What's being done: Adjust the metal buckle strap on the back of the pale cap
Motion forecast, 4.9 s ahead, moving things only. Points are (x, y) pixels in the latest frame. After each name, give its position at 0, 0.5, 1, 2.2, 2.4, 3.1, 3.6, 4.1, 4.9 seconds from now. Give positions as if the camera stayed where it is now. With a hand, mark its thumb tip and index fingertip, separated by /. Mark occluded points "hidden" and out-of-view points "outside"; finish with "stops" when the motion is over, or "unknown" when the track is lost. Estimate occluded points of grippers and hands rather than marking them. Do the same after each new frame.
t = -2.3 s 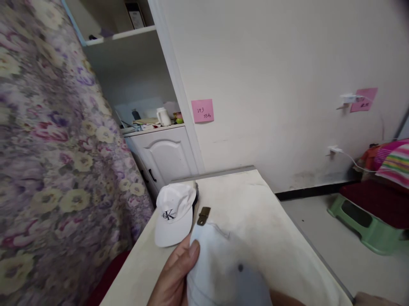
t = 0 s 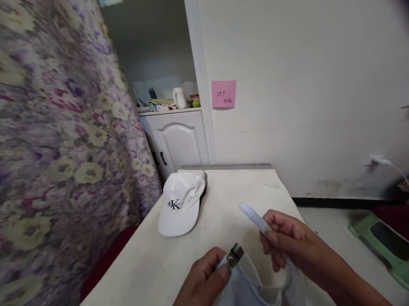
pale blue cap with metal buckle: (259, 287) (264, 290) (255, 300) (259, 297) (259, 299) (256, 297) (257, 298) (260, 299) (263, 304)
left hand: (232, 263)/(235, 277) (238, 266)/(238, 282) (251, 274)/(255, 283) (242, 281)/(235, 291) (243, 280)/(237, 289) (240, 277)/(234, 287) (245, 276)/(234, 288) (245, 277)/(235, 290) (256, 292)/(238, 302)
right hand: (263, 234)/(266, 241) (254, 248)/(260, 248) (244, 285)/(247, 264) (249, 264)/(256, 273) (248, 264)/(255, 274) (244, 263)/(251, 273) (248, 270)/(253, 279) (250, 275)/(253, 280) (255, 290)/(259, 292)

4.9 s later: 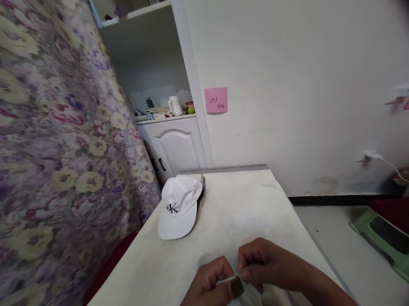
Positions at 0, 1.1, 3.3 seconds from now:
left hand: (244, 283)/(228, 294) (238, 274)/(226, 289) (238, 278)/(232, 296)
right hand: (244, 283)/(248, 285) (241, 274)/(244, 275) (234, 274)/(239, 277)

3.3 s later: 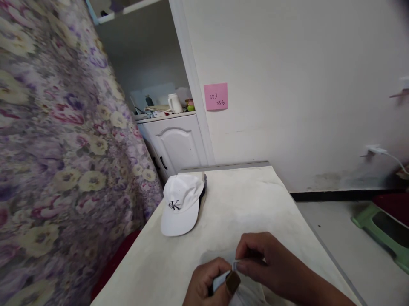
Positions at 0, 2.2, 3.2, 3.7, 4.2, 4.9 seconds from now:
pale blue cap with metal buckle: (248, 292) (248, 293) outside outside (232, 305) outside
left hand: (240, 273)/(235, 290) (233, 274)/(229, 285) (214, 264)/(213, 275) (217, 270)/(218, 277) (222, 277)/(224, 282) (225, 278)/(224, 283)
right hand: (237, 269)/(242, 272) (238, 266)/(241, 268) (231, 295)/(229, 298) (233, 290)/(233, 293) (232, 269)/(238, 276) (235, 278)/(238, 287)

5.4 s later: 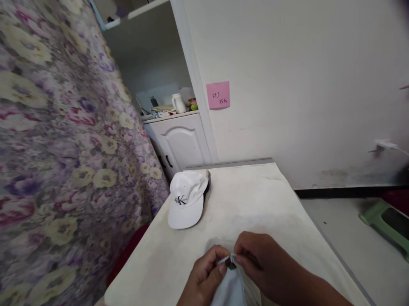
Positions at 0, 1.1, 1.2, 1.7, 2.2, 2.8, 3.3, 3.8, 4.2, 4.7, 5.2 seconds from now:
pale blue cap with metal buckle: (235, 286) (239, 288) (239, 288) (245, 290) (246, 289) (243, 286) (244, 284) (242, 290) (243, 293) (246, 294) (247, 293)
left hand: (229, 263)/(232, 268) (236, 263)/(232, 272) (237, 263)/(232, 272) (240, 268)/(233, 278) (241, 267)/(234, 278) (236, 261)/(229, 272) (235, 258)/(232, 270) (232, 265)/(228, 274) (231, 267)/(229, 276) (234, 267)/(231, 277) (237, 269)/(231, 278)
right hand: (242, 260)/(242, 266) (246, 267)/(248, 272) (247, 268)/(249, 273) (249, 271)/(250, 276) (248, 269)/(245, 272) (245, 264)/(240, 267) (241, 250)/(242, 252) (238, 262)/(240, 266) (239, 265)/(240, 269) (240, 267)/(242, 270) (242, 272)/(243, 273)

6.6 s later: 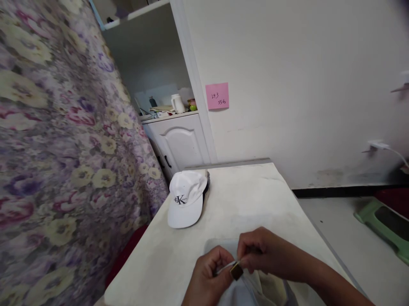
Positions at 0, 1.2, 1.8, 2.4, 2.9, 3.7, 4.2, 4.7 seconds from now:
pale blue cap with metal buckle: (251, 287) (250, 294) (251, 294) (251, 299) (247, 297) outside outside outside
left hand: (244, 263)/(233, 274) (248, 273)/(239, 280) (248, 271)/(236, 280) (249, 276)/(240, 283) (242, 266)/(233, 275) (232, 284)/(223, 293) (218, 297)/outside (214, 300)/outside
right hand: (246, 269)/(246, 271) (259, 274)/(255, 278) (255, 270)/(247, 269) (259, 273)/(251, 278) (252, 265)/(242, 265) (235, 287)/(229, 280) (217, 304)/(220, 300) (212, 300)/(216, 297)

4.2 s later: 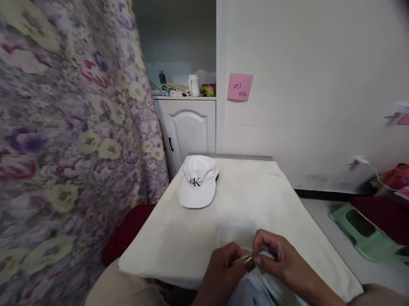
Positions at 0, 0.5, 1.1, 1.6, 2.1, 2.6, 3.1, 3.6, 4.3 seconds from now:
pale blue cap with metal buckle: (256, 284) (251, 284) (246, 261) (222, 242) (227, 242) (229, 241) (229, 243) (230, 247) (231, 249)
left hand: (255, 258)/(242, 269) (252, 260)/(242, 267) (249, 235)/(242, 241) (219, 229)/(225, 236) (224, 240)/(227, 242) (226, 230)/(226, 236) (230, 234)/(227, 244) (231, 238)/(226, 244) (233, 242)/(226, 246)
right hand: (255, 263)/(258, 260) (252, 260)/(253, 259) (262, 237)/(262, 240) (233, 240)/(236, 245) (226, 258)/(226, 261) (237, 228)/(239, 239) (233, 228)/(236, 238) (232, 232)/(234, 240) (232, 237)/(237, 239)

